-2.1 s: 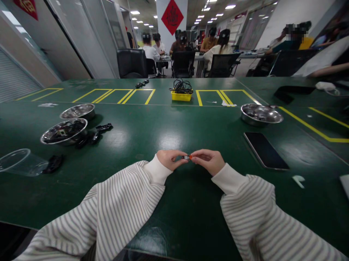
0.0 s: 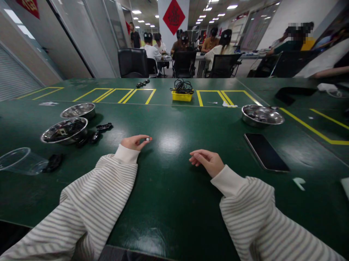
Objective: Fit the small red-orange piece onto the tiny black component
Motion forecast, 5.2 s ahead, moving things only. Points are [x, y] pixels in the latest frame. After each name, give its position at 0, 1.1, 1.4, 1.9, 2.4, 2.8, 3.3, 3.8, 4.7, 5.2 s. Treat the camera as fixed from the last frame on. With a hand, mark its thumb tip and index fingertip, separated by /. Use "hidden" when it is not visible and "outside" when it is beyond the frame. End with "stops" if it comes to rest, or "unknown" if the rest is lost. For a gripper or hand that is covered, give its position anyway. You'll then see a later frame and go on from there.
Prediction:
tiny black and silver component: [147, 139] [181, 157] [181, 157] [181, 157] [181, 157] [182, 158] [182, 159] [183, 161] [182, 160] [146, 136]
small red-orange piece: [151, 138] [134, 138] [133, 137] [154, 146] [188, 160] [189, 158] [187, 159] [187, 161] [185, 160] [150, 136]
left hand: [149, 141]/[147, 137] [175, 155]/[170, 146] [139, 137]/[133, 136] [152, 142]/[147, 141] [185, 165]/[183, 152] [182, 160]/[179, 156] [182, 162]/[180, 157] [183, 164]/[182, 158] [182, 163]/[181, 158] [148, 139]/[146, 135]
right hand: [195, 154]/[191, 155] [194, 154]/[191, 155] [194, 156]/[191, 156] [194, 155]/[191, 156] [188, 162]/[186, 158] [187, 163]/[187, 157] [189, 163]/[186, 158] [190, 163]/[186, 160] [189, 161]/[184, 157] [194, 156]/[191, 155]

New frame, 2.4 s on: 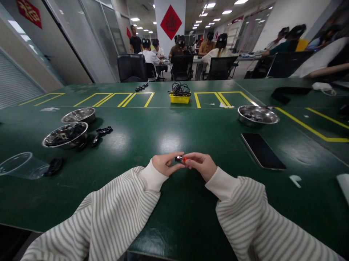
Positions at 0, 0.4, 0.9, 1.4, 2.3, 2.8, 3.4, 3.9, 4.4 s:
tiny black and silver component: [179, 159] [180, 158] [180, 159] [180, 161] [179, 160] [145, 138] [124, 138] [180, 159] [179, 160]
small red-orange piece: [184, 160] [186, 158] [184, 159] [184, 161] [182, 160] [148, 138] [128, 138] [127, 138] hidden
left hand: [183, 165]/[180, 153] [180, 160]/[178, 157] [180, 162]/[178, 157] [180, 164]/[180, 159] [180, 164]/[179, 159] [147, 141]/[144, 137] [124, 138]/[120, 135] [180, 162]/[178, 157] [131, 136]/[125, 138]
right hand: [186, 162]/[183, 158] [185, 163]/[185, 158] [186, 163]/[184, 158] [187, 163]/[183, 160] [186, 162]/[182, 157] [191, 157]/[188, 155] [191, 160]/[187, 159] [193, 154]/[189, 153] [192, 157]/[189, 157]

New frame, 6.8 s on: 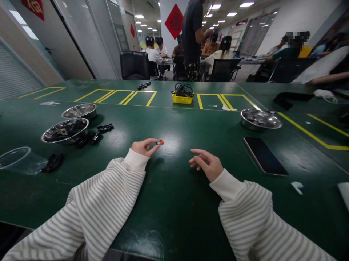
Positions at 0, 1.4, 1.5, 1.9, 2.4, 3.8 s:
tiny black and silver component: [158, 143] [184, 160] [184, 160] [184, 160] hidden [183, 157]
small red-orange piece: [161, 142] [126, 138] [131, 140] [153, 150] [187, 165] [187, 157]
left hand: [158, 146]/[156, 142] [163, 151]/[158, 140] [146, 143]/[140, 134] [129, 138]/[127, 138] [189, 170]/[188, 164] [184, 160]/[182, 155]
right hand: [195, 157]/[191, 152] [193, 160]/[189, 161] [193, 161]/[189, 162] [192, 161]/[187, 163] [188, 164]/[184, 165] [191, 162]/[187, 156]

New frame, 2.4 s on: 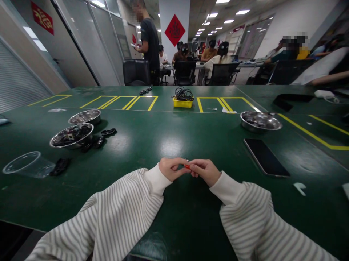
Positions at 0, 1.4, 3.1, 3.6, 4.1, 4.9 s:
small red-orange piece: [188, 167] [188, 159] [129, 142] [150, 149] [179, 159] [190, 161]
left hand: [190, 172]/[189, 165] [185, 162]/[183, 158] [162, 150]/[156, 143] [130, 142]/[126, 141] [179, 162]/[176, 158] [182, 163]/[180, 160]
right hand: [189, 166]/[185, 167] [192, 163]/[188, 158] [204, 166]/[198, 171] [202, 166]/[196, 172] [189, 164]/[184, 161] [189, 164]/[189, 160]

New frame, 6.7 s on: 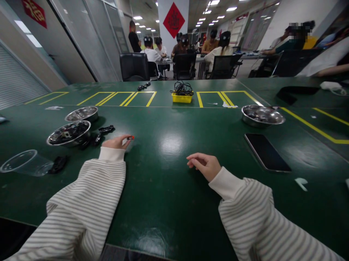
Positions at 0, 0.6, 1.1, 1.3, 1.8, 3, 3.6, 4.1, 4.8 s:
tiny black and silver component: [129, 138] [174, 154] [179, 158] [179, 158] [179, 158] [181, 158] [181, 159] [182, 163] [133, 140]
small red-orange piece: [133, 138] [129, 140] [148, 147] [157, 150] [183, 160] [185, 159] [186, 159] [186, 163] [137, 139]
left hand: [133, 140]/[131, 137] [173, 157]/[171, 153] [139, 138]/[130, 137] [136, 139]/[129, 139] [179, 161]/[178, 157] [179, 162]/[180, 157] [180, 162]/[181, 158] [180, 166]/[182, 161] [134, 142]/[132, 137]

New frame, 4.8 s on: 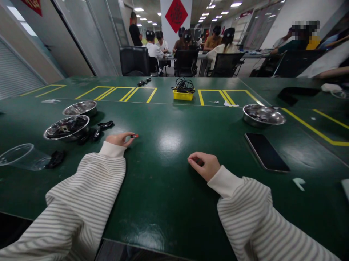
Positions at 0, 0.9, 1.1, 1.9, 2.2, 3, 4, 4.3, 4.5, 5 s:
tiny black and silver component: [133, 136] [181, 158] stops
small red-orange piece: [137, 136] [130, 136] [130, 136] [180, 154] [188, 160] stops
left hand: [133, 139]/[132, 133] [180, 160]/[179, 155] [158, 144]/[153, 139] [177, 156]/[175, 152] [185, 163]/[186, 155] [182, 162]/[182, 158] stops
right hand: [190, 161]/[189, 162] [202, 159]/[195, 165] [203, 163]/[200, 171] [191, 157]/[186, 155] [190, 160]/[187, 153] [188, 162]/[187, 158] stops

